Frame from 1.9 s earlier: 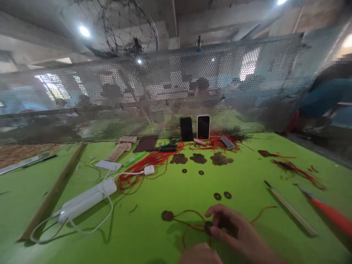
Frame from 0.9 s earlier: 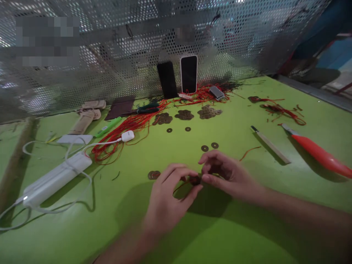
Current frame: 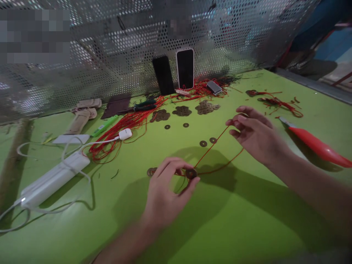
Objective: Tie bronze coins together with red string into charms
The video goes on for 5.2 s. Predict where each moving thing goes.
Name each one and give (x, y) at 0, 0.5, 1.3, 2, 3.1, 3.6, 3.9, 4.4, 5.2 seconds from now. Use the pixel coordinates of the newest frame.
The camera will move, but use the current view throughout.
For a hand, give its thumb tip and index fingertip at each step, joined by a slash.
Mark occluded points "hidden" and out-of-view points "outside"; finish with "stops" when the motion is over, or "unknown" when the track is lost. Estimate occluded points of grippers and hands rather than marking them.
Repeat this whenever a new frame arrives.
red string with bronze coins: (190, 173) (185, 172) (173, 173) (174, 172) (164, 170) (161, 173) (158, 173) stops
left hand: (195, 178)/(193, 170) (188, 177)/(188, 169) (176, 177)/(176, 171) (177, 177)/(175, 171) (167, 175)/(166, 170) (165, 177)/(164, 173) (162, 178)/(162, 174) (163, 178)/(162, 173) (156, 176)/(157, 167)
right hand: (236, 118)/(236, 112) (244, 115)/(244, 112) (245, 120)/(246, 112) (210, 170)/(203, 164) (217, 162)/(217, 161) (221, 164)/(223, 164) (222, 167)/(229, 168) (238, 181)/(242, 185) (242, 159)/(261, 165)

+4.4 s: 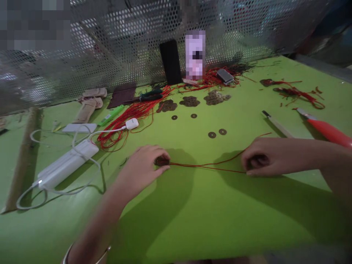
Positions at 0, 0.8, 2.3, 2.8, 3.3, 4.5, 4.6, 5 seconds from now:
left hand: (170, 166)/(169, 162) (163, 164)/(164, 157) unknown
right hand: (248, 172)/(251, 176) (252, 150)/(272, 158) (249, 128)/(246, 129) (249, 126)/(247, 130) (241, 121)/(236, 122) (241, 123)/(238, 120) (240, 122)/(237, 118) (238, 118)/(234, 111)

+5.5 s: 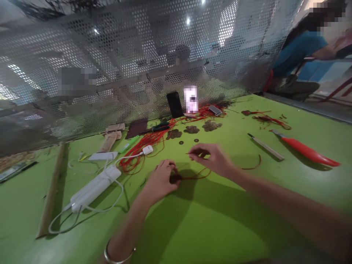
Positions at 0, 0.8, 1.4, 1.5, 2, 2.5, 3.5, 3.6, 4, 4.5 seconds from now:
left hand: (179, 181)/(178, 175) (180, 179)/(178, 173) (180, 178)/(177, 173) (180, 178)/(177, 173) (180, 179)/(178, 174) (177, 174)/(177, 174) (178, 177)/(178, 174) stops
right hand: (192, 157)/(189, 155) (188, 174)/(186, 174) (192, 173)/(190, 174) (192, 174)/(190, 175) (190, 176)/(188, 177) (190, 176)/(188, 177) (189, 175)/(188, 176) (189, 175)/(188, 176) (189, 174)/(188, 175) (186, 176)/(185, 176)

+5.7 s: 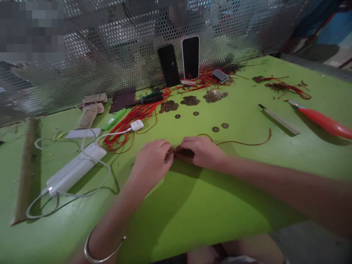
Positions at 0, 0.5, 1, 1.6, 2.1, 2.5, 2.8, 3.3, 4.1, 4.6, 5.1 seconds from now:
left hand: (171, 154)/(172, 155) (173, 157)/(174, 156) (173, 157)/(174, 158) (178, 156)/(175, 157) (179, 156)/(175, 156) (179, 156)/(175, 156) (178, 156)/(175, 156) (179, 156)/(177, 156) (180, 157)/(178, 153) (179, 155)/(178, 154) (179, 159)/(179, 158)
right hand: (180, 154)/(177, 154) (179, 154)/(178, 154) (180, 150)/(179, 151) (180, 145)/(181, 146) (199, 118)/(200, 119) (240, 84)/(242, 88) (269, 66)/(271, 72) (275, 62)/(283, 52) (189, 148)/(186, 148) (193, 153)/(191, 152) (193, 153)/(190, 152)

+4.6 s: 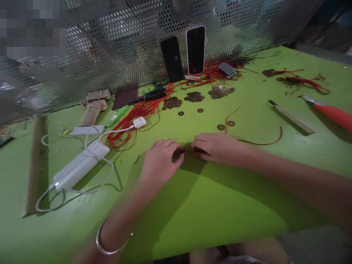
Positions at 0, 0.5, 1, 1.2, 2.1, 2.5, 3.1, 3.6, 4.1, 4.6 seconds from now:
left hand: (182, 154)/(181, 152) (182, 158)/(181, 157) (180, 159)/(181, 159) (181, 159)/(184, 149) (186, 159)/(185, 152) (186, 159)/(187, 151) (187, 161)/(187, 153) (188, 159)/(192, 157) (189, 158)/(193, 153) (189, 154)/(186, 144)
right hand: (196, 152)/(194, 151) (196, 152)/(193, 150) (199, 150)/(193, 151) (194, 153)/(190, 151) (194, 151)/(194, 152) (195, 150)/(196, 151) (200, 149)/(201, 149) (203, 149)/(203, 150) (196, 157)/(181, 143) (193, 152)/(189, 143)

